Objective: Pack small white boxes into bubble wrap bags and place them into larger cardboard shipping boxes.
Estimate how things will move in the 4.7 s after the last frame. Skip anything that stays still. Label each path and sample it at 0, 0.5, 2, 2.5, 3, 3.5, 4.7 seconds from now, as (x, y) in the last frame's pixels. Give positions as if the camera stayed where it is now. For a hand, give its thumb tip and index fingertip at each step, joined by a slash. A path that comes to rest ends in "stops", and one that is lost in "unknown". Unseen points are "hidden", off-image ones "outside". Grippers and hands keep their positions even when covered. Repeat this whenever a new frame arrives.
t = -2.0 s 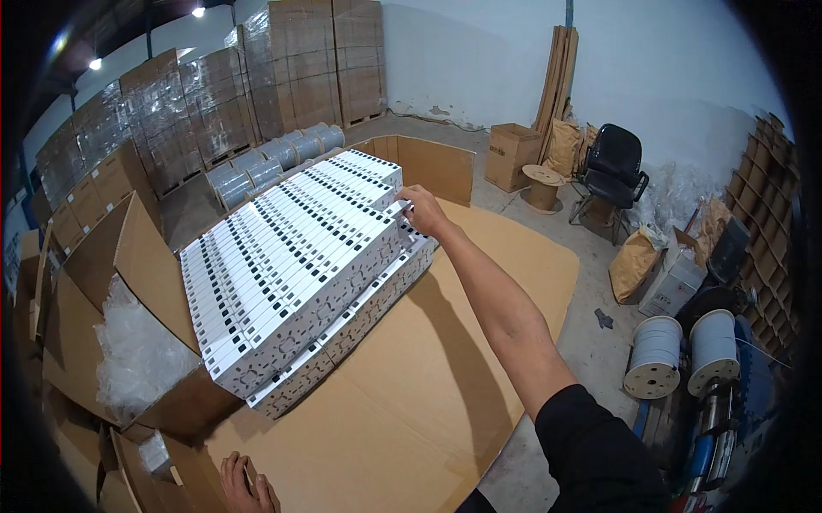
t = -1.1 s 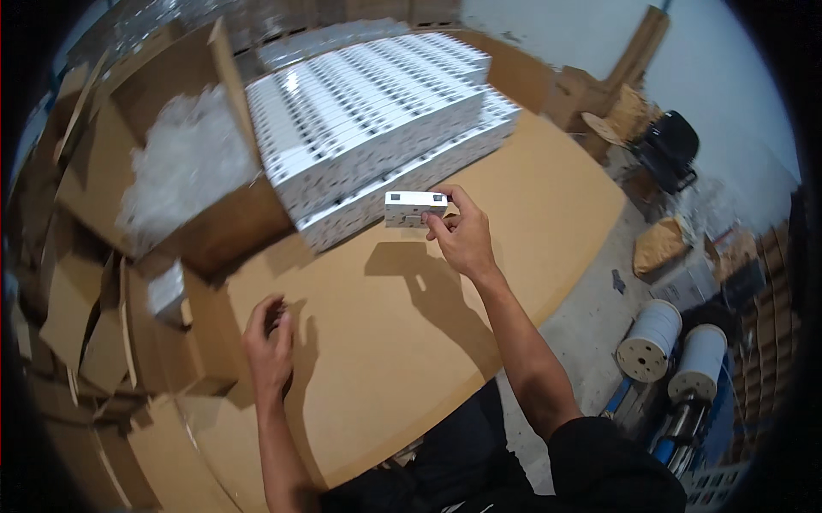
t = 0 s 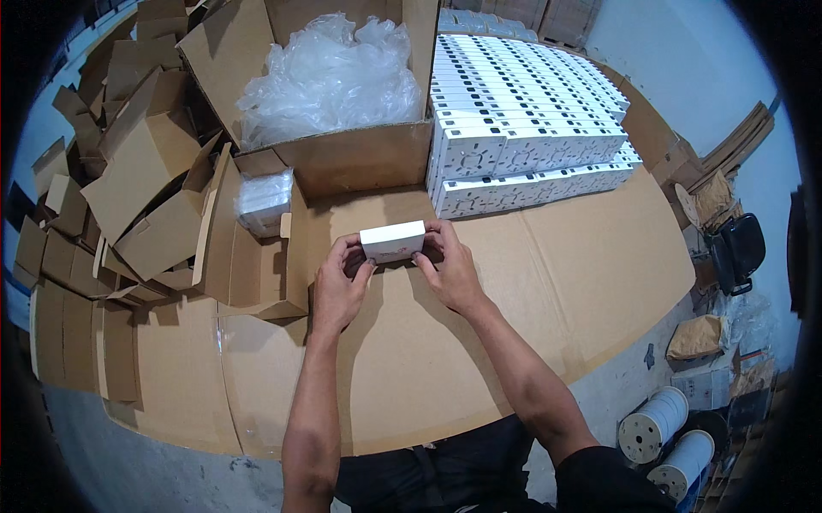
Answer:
clear plastic bag: hidden hidden (386, 239) (413, 305) (395, 301) (399, 299) (405, 315)
left hand: (371, 262)/(365, 240) (354, 232)/(345, 216) (346, 251)/(348, 241) (382, 311)/(382, 302) (348, 272)/(360, 283) (366, 284)/(369, 288) (409, 305)/(378, 282)
right hand: (418, 255)/(425, 231) (449, 272)/(450, 240) (446, 275)/(434, 271) (441, 269)/(427, 275) (430, 281)/(429, 285) (436, 277)/(433, 280) (415, 291)/(419, 283)

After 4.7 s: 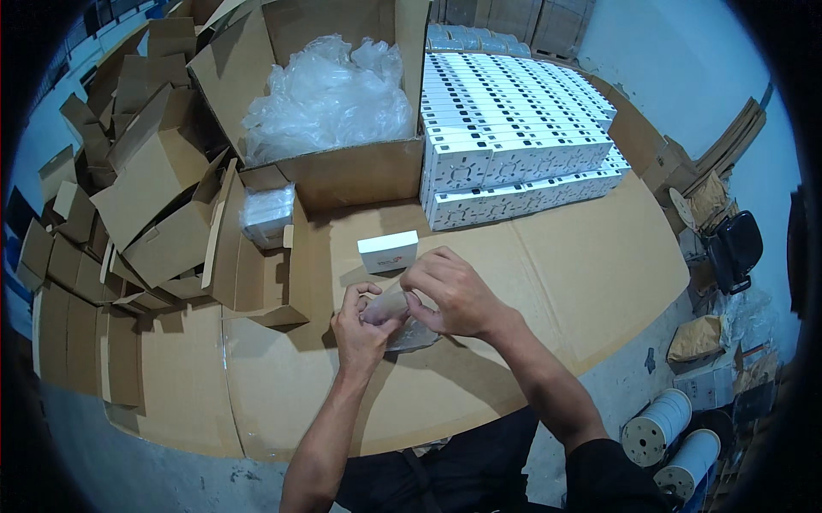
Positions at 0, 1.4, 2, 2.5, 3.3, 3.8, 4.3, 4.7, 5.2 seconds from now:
small white box with red logo: (388, 251) (387, 251) (403, 217) (400, 255) (386, 299) (383, 284) (384, 267) (386, 273) (392, 271)
clear plastic bag: (401, 321) (385, 294) (388, 302) (387, 304) (387, 307) (381, 276) (380, 260) (382, 270) (389, 268)
left hand: (405, 313)/(376, 292) (404, 319)/(363, 284) (400, 329)/(364, 283) (396, 323)/(361, 282) (378, 293)/(371, 284) (349, 262)/(356, 255) (339, 244)/(353, 229) (361, 257)/(366, 244) (370, 263)/(375, 256)
right hand: (410, 298)/(413, 289) (422, 255)/(411, 226) (427, 239)/(447, 219) (429, 253)/(441, 235) (411, 268)/(405, 259) (400, 258)/(390, 254) (400, 261)/(394, 237) (403, 272)/(394, 251) (413, 263)/(405, 254)

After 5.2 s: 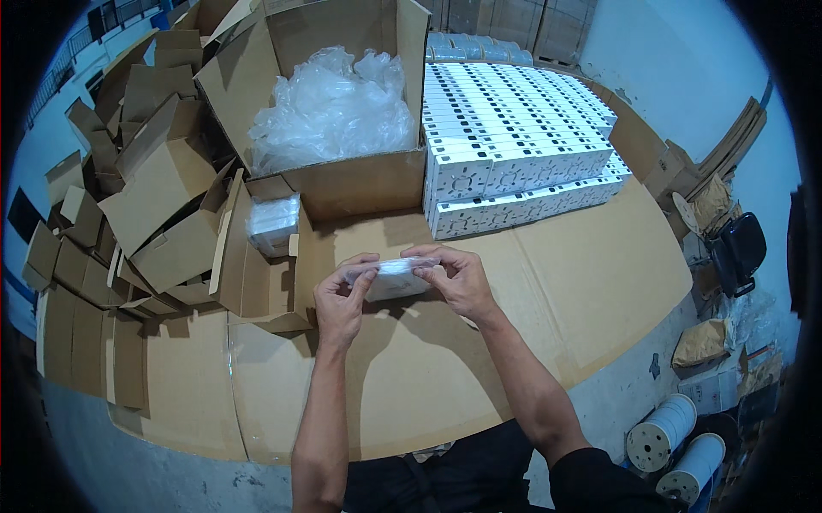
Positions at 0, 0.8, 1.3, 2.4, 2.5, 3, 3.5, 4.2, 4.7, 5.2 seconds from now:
small white box with red logo: (394, 278) (396, 277) (396, 277) (395, 254) (392, 230) (282, 208) (291, 215) (273, 238) (273, 246) (269, 245)
clear plastic bag: (392, 276) (392, 274) (392, 276) (391, 254) (390, 230) (280, 207) (288, 214) (271, 237) (272, 244) (269, 244)
left hand: (373, 271)/(378, 264) (365, 261)/(361, 273) (369, 272)/(358, 272) (378, 319)/(356, 287) (387, 346)/(363, 308) (394, 356)/(368, 320) (394, 357)/(368, 319) (394, 356)/(367, 317) (390, 357)/(364, 319) (386, 355)/(363, 315)
right hand: (416, 271)/(407, 262) (420, 273)/(414, 254) (414, 277)/(406, 259) (423, 257)/(416, 245) (420, 239)/(415, 227) (317, 213)/(311, 200) (327, 216)/(323, 207) (297, 230)/(293, 223) (296, 249)/(297, 236) (333, 253)/(337, 224)

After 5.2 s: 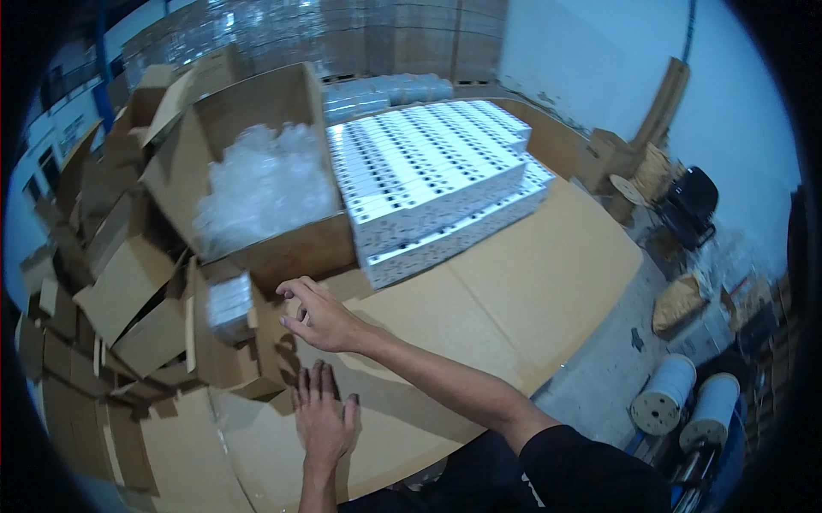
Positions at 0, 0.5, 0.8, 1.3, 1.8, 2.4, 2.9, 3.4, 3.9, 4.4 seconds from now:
small white box with red logo: hidden hidden (531, 159) (528, 161) (552, 193) (375, 303) (337, 301) (342, 317) stops
left hand: (357, 400)/(328, 368) (350, 340)/(338, 318) (351, 330)/(338, 313) (352, 330)/(338, 313) (341, 334)/(336, 316) (325, 319)/(336, 313) (328, 325)/(320, 312) (331, 337)/(322, 320) (306, 319)/(299, 307) (267, 155)/(261, 149)
right hand: (288, 318)/(286, 292) (521, 162)/(519, 146) (533, 158)/(523, 138) (530, 166)/(527, 153) (561, 201)/(560, 189) (394, 306)/(389, 290) (367, 314)/(363, 298) (373, 322)/(368, 295) (396, 328)/(386, 303) (397, 335)/(391, 308)

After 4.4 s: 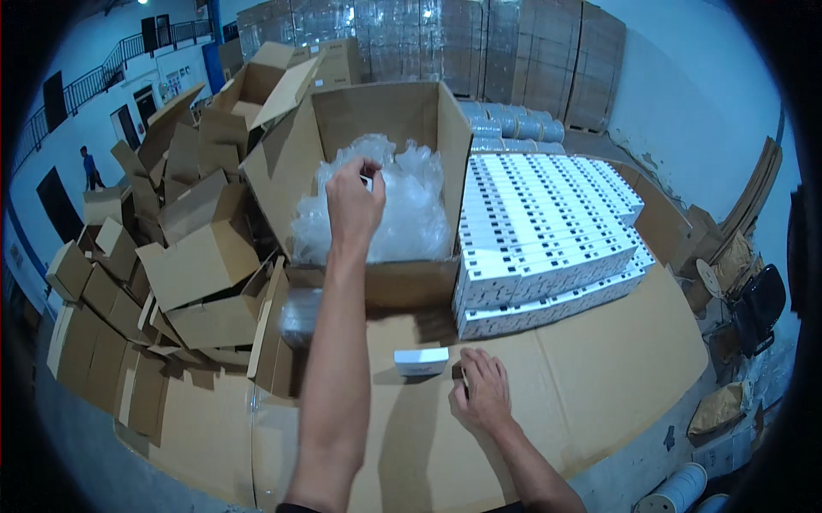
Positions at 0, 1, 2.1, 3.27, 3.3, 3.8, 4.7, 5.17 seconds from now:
clear plastic bag: hidden (394, 141) (415, 412) (417, 423) (417, 423) (426, 430) (439, 414) (415, 419)
left hand: (378, 175)/(373, 167) (382, 125)/(375, 119) (394, 389)/(394, 382) (384, 393)/(381, 388) (384, 394)/(379, 387) (403, 414)/(391, 390) (405, 428)/(419, 421) (389, 399)/(397, 399)
right hand: (461, 386)/(464, 359) (455, 385)/(456, 365) (435, 400)/(431, 393) (428, 434)/(426, 399) (429, 435)/(426, 399) (450, 396)/(447, 390) (447, 398)/(455, 375) (440, 399)/(435, 404)

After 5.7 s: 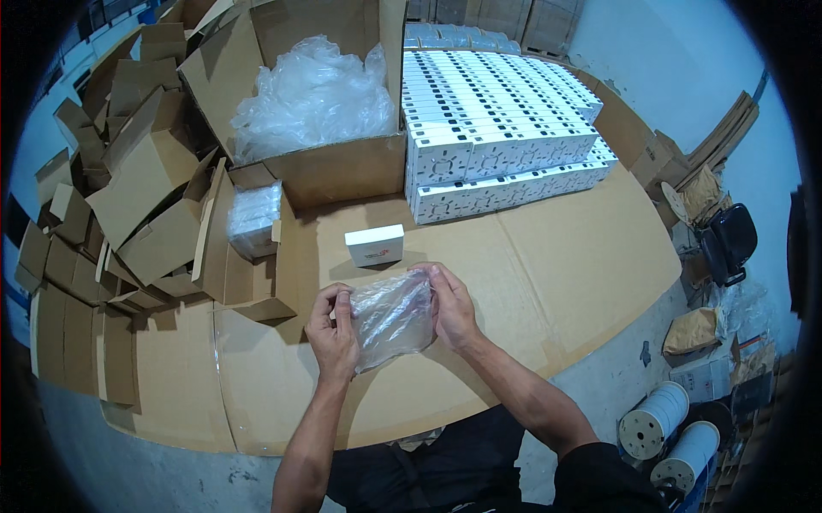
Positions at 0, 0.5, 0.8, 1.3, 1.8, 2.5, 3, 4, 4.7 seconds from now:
small white box with red logo: (375, 245) (375, 245) (375, 245) (375, 245) (375, 245) (375, 245) (381, 245) (386, 255) (372, 268)
clear plastic bag: (392, 318) (394, 305) (395, 307) (393, 310) (392, 305) (390, 294) (384, 291) (381, 296) (379, 281)
left hand: (344, 294)/(350, 291) (394, 323)/(375, 288) (396, 325)/(379, 291) (395, 323)/(381, 297) (402, 334)/(385, 300) (398, 329)/(379, 297) (392, 327)/(370, 290) (383, 326)/(365, 291) (362, 276)/(362, 269)
right hand: (422, 271)/(410, 279) (426, 266)/(423, 268) (408, 276)/(407, 257) (414, 307)/(400, 285) (400, 296)/(380, 284) (399, 236)/(390, 231) (405, 251)/(395, 226) (411, 243)/(419, 234) (392, 257)/(385, 259)

